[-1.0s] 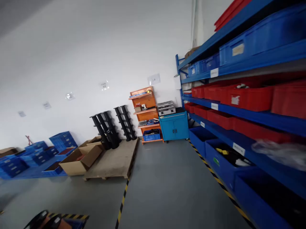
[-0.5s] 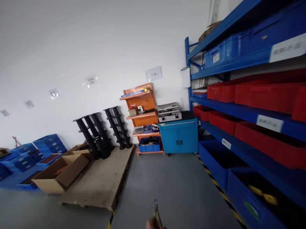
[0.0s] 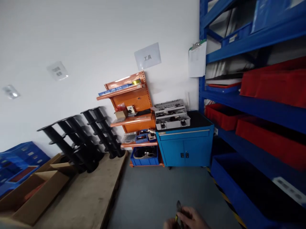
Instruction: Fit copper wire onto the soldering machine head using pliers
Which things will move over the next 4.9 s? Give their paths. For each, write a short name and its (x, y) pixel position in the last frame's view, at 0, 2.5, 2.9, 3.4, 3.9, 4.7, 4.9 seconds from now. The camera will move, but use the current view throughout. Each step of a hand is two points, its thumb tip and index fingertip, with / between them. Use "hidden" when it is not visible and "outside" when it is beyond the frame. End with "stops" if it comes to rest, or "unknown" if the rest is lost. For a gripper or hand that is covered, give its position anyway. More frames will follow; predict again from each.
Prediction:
yellow-handled cutting pliers: (179, 214) (159, 135) (159, 133) (159, 135) stops
left hand: (190, 226)/(182, 225) (164, 133)/(163, 139) (164, 132)/(164, 137) (163, 133)/(163, 139) (163, 134)/(163, 140) stops
right hand: (173, 209)/(179, 218) (182, 125)/(182, 128) (180, 123)/(179, 124) (183, 127)/(183, 129) (184, 130)/(184, 130) (171, 127)/(170, 127) (171, 127)/(172, 128)

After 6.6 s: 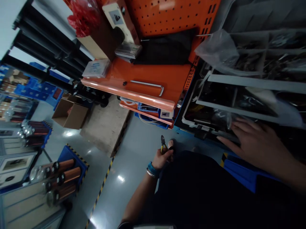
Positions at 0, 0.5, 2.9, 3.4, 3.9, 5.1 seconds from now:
yellow-handled cutting pliers: (164, 146) (162, 149) (164, 147) (162, 145) (162, 142) (195, 140)
left hand: (174, 149)/(171, 155) (172, 151)/(170, 158) (175, 150)/(172, 156) (172, 148)/(169, 154) (171, 145)/(168, 152) (219, 153)/(206, 152)
right hand: (221, 138)/(225, 126) (221, 140)/(228, 138) unknown

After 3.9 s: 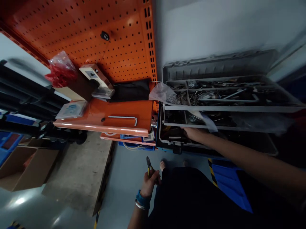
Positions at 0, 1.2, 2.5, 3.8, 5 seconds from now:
yellow-handled cutting pliers: (150, 168) (173, 157) (185, 162) (186, 168) (188, 167)
folded piece of sandpaper, black and tan: hidden (193, 152) (190, 140) (193, 145) (194, 136)
left hand: (159, 169)/(159, 177) (192, 164)/(186, 166) (202, 168)/(198, 183) (204, 173)/(196, 186) (205, 178)/(197, 188)
right hand: (182, 130)/(177, 129) (198, 151)/(192, 146) (196, 156)/(183, 150) (196, 158)/(184, 153) (201, 140)/(189, 139)

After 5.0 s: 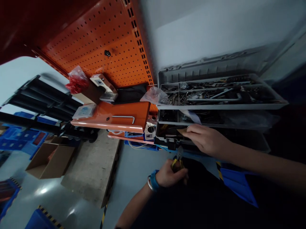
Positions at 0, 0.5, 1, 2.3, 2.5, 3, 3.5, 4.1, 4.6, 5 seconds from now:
folded piece of sandpaper, black and tan: (185, 132) (185, 133) (185, 136) (195, 142) (192, 144) (188, 152) (186, 154) (191, 151) (196, 145) (196, 147)
left hand: (191, 168)/(186, 180) (190, 169)/(186, 180) (190, 168)/(183, 178) (188, 169)/(187, 178) (188, 171)/(188, 180) (192, 170)/(185, 179) (191, 170)/(180, 170) (196, 169)/(181, 167) (196, 171)/(182, 169) (195, 172)/(182, 170)
right hand: (190, 135)/(180, 135) (188, 149)/(179, 144) (187, 153)/(181, 150) (191, 144)/(188, 135) (187, 147)/(187, 146) (182, 150)/(181, 153) (185, 147)/(184, 151) (191, 145)/(190, 151) (195, 145)/(193, 151) (197, 145)/(194, 151)

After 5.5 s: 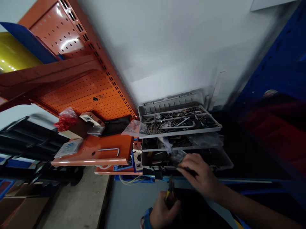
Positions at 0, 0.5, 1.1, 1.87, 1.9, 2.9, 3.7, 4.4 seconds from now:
yellow-handled cutting pliers: (170, 192) (173, 193) (172, 194) (175, 196) (174, 196) (171, 194) (172, 194) (166, 188)
folded piece of sandpaper, black and tan: (185, 169) (182, 165) (177, 180) (182, 162) (183, 163) (176, 178) (179, 167) (181, 172)
left hand: (182, 201)/(171, 201) (184, 203)/(172, 201) (184, 205)/(173, 206) (186, 207)/(175, 214) (186, 206)/(175, 214) (184, 206)/(175, 214) (184, 205)/(180, 219) (176, 198)/(179, 213)

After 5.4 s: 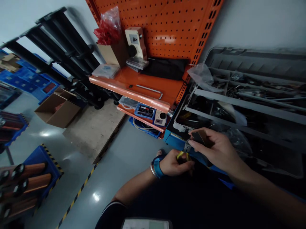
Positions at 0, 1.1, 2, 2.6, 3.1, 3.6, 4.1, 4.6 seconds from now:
yellow-handled cutting pliers: (185, 153) (189, 151) (190, 152) (179, 149) (174, 144) (180, 147) (182, 150) (183, 150)
folded piece of sandpaper, black and tan: (201, 141) (216, 147) (214, 147) (203, 144) (197, 142) (198, 138) (200, 141) (208, 146)
left hand: (197, 164)/(191, 172) (191, 158)/(188, 153) (197, 163)/(184, 159) (186, 158)/(169, 157) (184, 154)/(168, 155) (186, 159)/(176, 160) (189, 162)/(175, 164) (189, 161)/(177, 162)
right hand: (189, 140)/(189, 135) (204, 141)/(202, 137) (200, 143)/(202, 138) (192, 145)/(192, 139) (186, 144)/(186, 139) (189, 139)/(188, 132) (191, 143)/(189, 136) (201, 147)/(196, 142)

